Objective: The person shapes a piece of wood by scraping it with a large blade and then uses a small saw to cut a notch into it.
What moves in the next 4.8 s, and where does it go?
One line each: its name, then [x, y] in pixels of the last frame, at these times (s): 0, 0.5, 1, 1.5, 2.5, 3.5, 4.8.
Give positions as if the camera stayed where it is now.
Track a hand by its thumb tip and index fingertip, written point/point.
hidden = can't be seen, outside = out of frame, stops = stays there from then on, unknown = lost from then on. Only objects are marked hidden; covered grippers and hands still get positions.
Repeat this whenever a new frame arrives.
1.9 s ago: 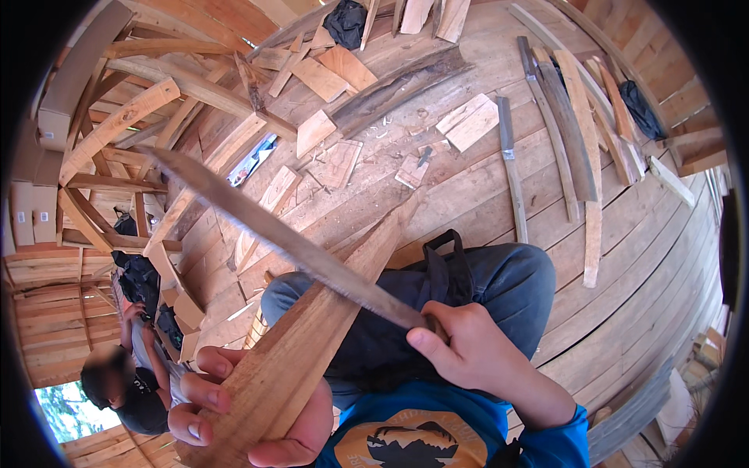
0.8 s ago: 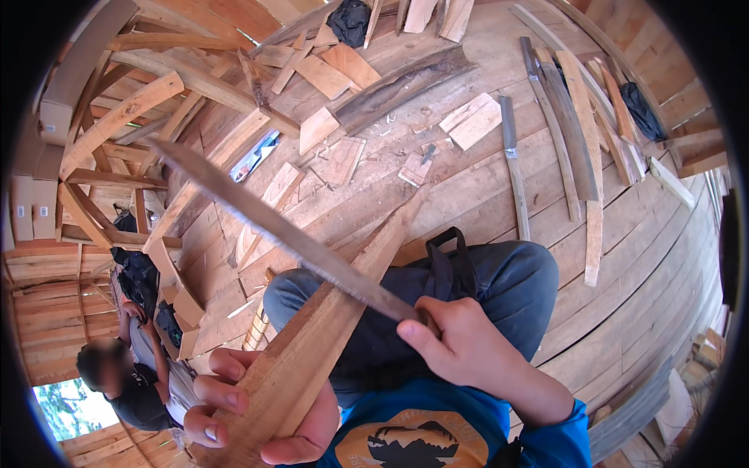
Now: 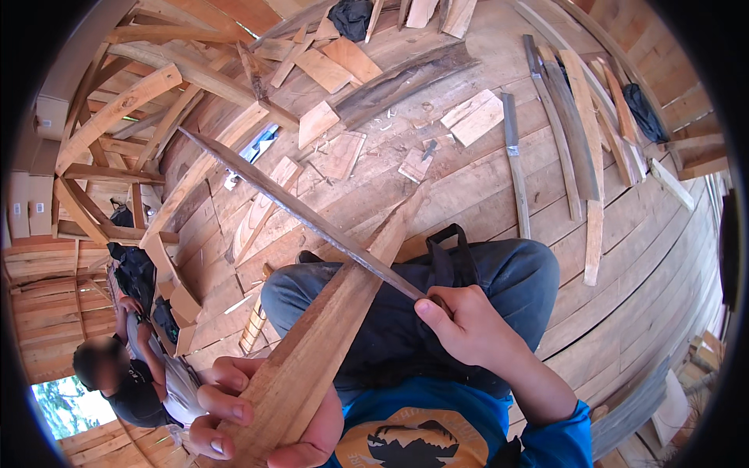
large machete with wooden handle: [328, 230] [331, 238] [336, 238] [316, 269] [350, 242] [298, 270] [399, 212]
long tapered piece of wood: [325, 325] [318, 327] [315, 328] [326, 326] [336, 322] [303, 336] [295, 327]
left hand: [272, 466]/[202, 437] outside outside/[210, 467] outside outside [257, 449]/outside [236, 432]/[177, 440]
right hand: [413, 302]/[438, 318] [411, 301]/[441, 318] [414, 304]/[446, 315] [412, 325]/[442, 322] [418, 313]/[445, 328] [393, 333]/[420, 339] [444, 256]/[469, 274]

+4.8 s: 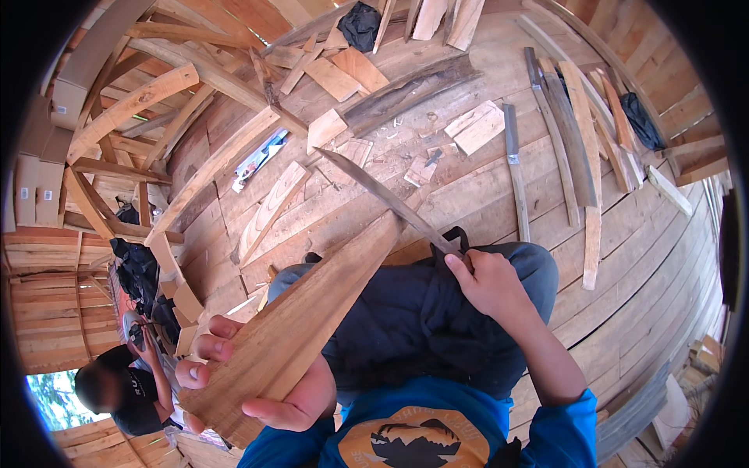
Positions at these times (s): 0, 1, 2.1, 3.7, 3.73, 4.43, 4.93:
large machete with wooden handle: [407, 214] [332, 232] [351, 227] [451, 182] [457, 175] [496, 128] [488, 144]
long tapered piece of wood: [314, 307] [322, 310] [341, 308] [291, 230] [293, 231] [349, 229] [349, 229]
left hand: [247, 409]/[183, 418] [263, 432]/[207, 445] [290, 443]/outside [184, 264]/[177, 263] [188, 261]/[184, 260] [265, 270]/[266, 271] [347, 188]/[327, 175]
right hand: [449, 257]/[472, 276] [406, 280]/[428, 299] [417, 286]/[443, 307] [477, 242]/[490, 259] [484, 234]/[497, 251] [503, 167]/[513, 181] [484, 181]/[488, 183]

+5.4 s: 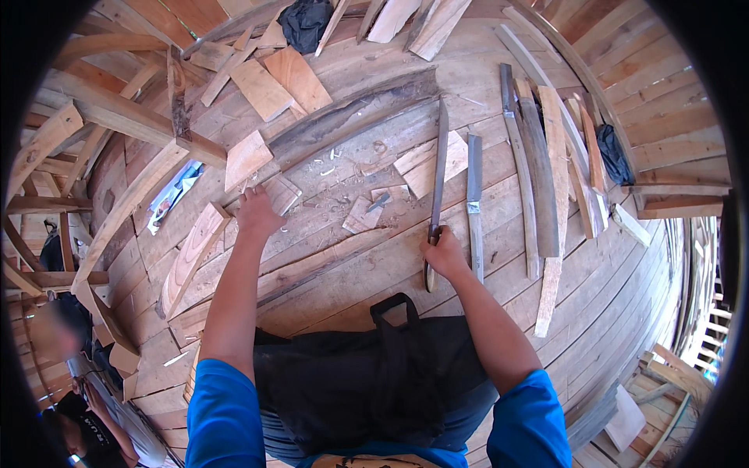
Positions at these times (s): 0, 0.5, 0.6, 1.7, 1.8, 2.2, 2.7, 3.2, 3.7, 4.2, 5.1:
small flat wooden block with pencil lines: [272, 197] [271, 250] [291, 296] [475, 371] [468, 373] [473, 353] [471, 348] [472, 348] [474, 350] [470, 347] [470, 342]
small hand saw with long wooden handle: [474, 211] [474, 211] [474, 211] [573, 333] [554, 362] [521, 410] [511, 403] [515, 411] [513, 413] stops
left hand: [285, 221]/[258, 189] [282, 278]/[247, 213] [304, 312]/[264, 245] [491, 367]/[465, 321] [485, 359]/[456, 320] [482, 333]/[450, 309] [482, 329]/[449, 319] [482, 330]/[449, 317] [489, 329]/[457, 320] [478, 315]/[451, 324] [473, 305]/[452, 316]
right hand: [421, 244]/[434, 236] [453, 246]/[474, 232] [468, 258]/[491, 241] [539, 366]/[523, 371] [518, 396]/[506, 399] [490, 437]/[493, 429] [493, 437]/[499, 426] [495, 441]/[501, 434] [494, 438]/[500, 432] [489, 438]/[493, 432] [492, 439]/[499, 430]

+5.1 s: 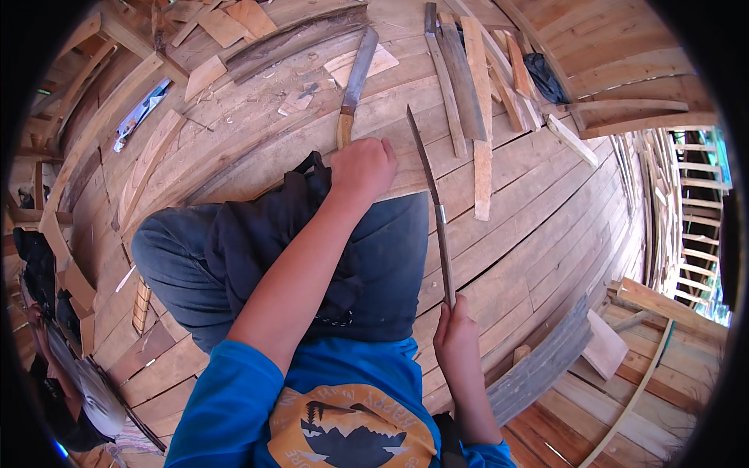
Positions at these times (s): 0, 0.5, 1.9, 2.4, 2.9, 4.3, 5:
small hand saw with long wooden handle: [441, 216] [449, 240] [448, 249] [456, 252] [450, 231] [461, 255] [449, 234]
left hand: [389, 140]/[374, 162] [385, 136]/[371, 160] [384, 138]/[370, 161] [388, 141]/[375, 165] [392, 142]/[377, 168] [400, 138]/[381, 166] [404, 214]/[362, 160]
right hand: [444, 308]/[451, 297] [450, 330]/[456, 321] [451, 335]/[455, 327] [458, 335]/[460, 331] [452, 317]/[457, 308] [458, 337]/[463, 328] [452, 320]/[457, 311]

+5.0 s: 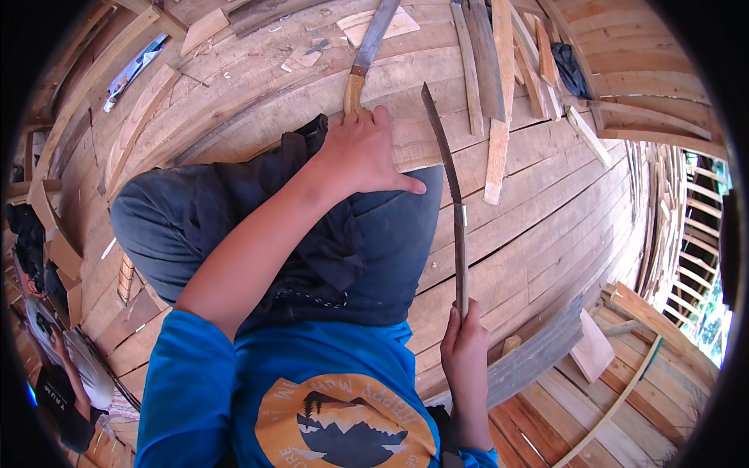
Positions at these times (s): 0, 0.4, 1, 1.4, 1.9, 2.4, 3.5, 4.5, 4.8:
small flat wooden block with pencil lines: [399, 145] [403, 147] [407, 151] [405, 146] [401, 142] [408, 150] [400, 139] [426, 152] [426, 154]
small hand saw with long wooden handle: [460, 216] [462, 208] [471, 233] [468, 213] [466, 238] [467, 223] [471, 233] [489, 210] [486, 215]
left hand: [414, 190]/[372, 125] [425, 184]/[378, 131] [425, 183]/[382, 129] [424, 186]/[380, 132] [424, 175]/[378, 128] [427, 182]/[383, 130] [420, 175]/[376, 122] [429, 182]/[401, 132] [423, 181]/[397, 133]
right hand: [453, 310]/[458, 301] [454, 307]/[458, 300] [459, 327]/[465, 319] [459, 310]/[461, 307] [456, 328]/[461, 325] [456, 316]/[459, 313] [463, 325]/[467, 322] [480, 300]/[483, 302] [473, 309]/[476, 306]

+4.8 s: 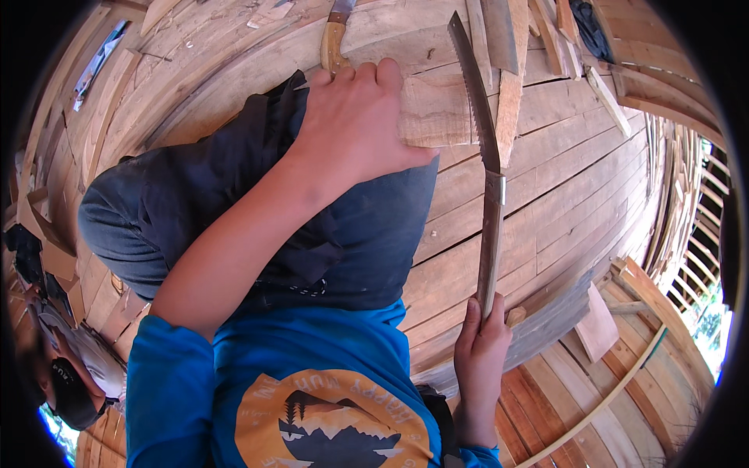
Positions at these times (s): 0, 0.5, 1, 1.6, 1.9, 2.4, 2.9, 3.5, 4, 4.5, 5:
small flat wooden block with pencil lines: [419, 112] [415, 97] [396, 97] [396, 99] [398, 98] [395, 93] [400, 103] [388, 102] [407, 121] [398, 103] [410, 122]
small hand saw with long wooden handle: [494, 188] [496, 201] [482, 204] [485, 210] [487, 210] [498, 205] [500, 209] [481, 173] [499, 196] [499, 184] [505, 186]
left hand: [415, 145]/[380, 86] [414, 134]/[378, 80] [404, 138]/[362, 83] [407, 137]/[362, 83] [402, 136]/[366, 80] [406, 132]/[362, 77] [403, 135]/[367, 84] [391, 141]/[356, 89] [399, 154]/[372, 95] [398, 145]/[362, 76] [393, 146]/[370, 112]
right hand: [473, 300]/[476, 296] [472, 300]/[476, 294] [461, 301]/[463, 300] [465, 306]/[468, 308] [463, 299]/[466, 303] [481, 302]/[484, 308] [480, 307]/[481, 313] [472, 283]/[476, 288] [475, 305]/[477, 311] [475, 288]/[476, 288] [488, 281]/[495, 284]

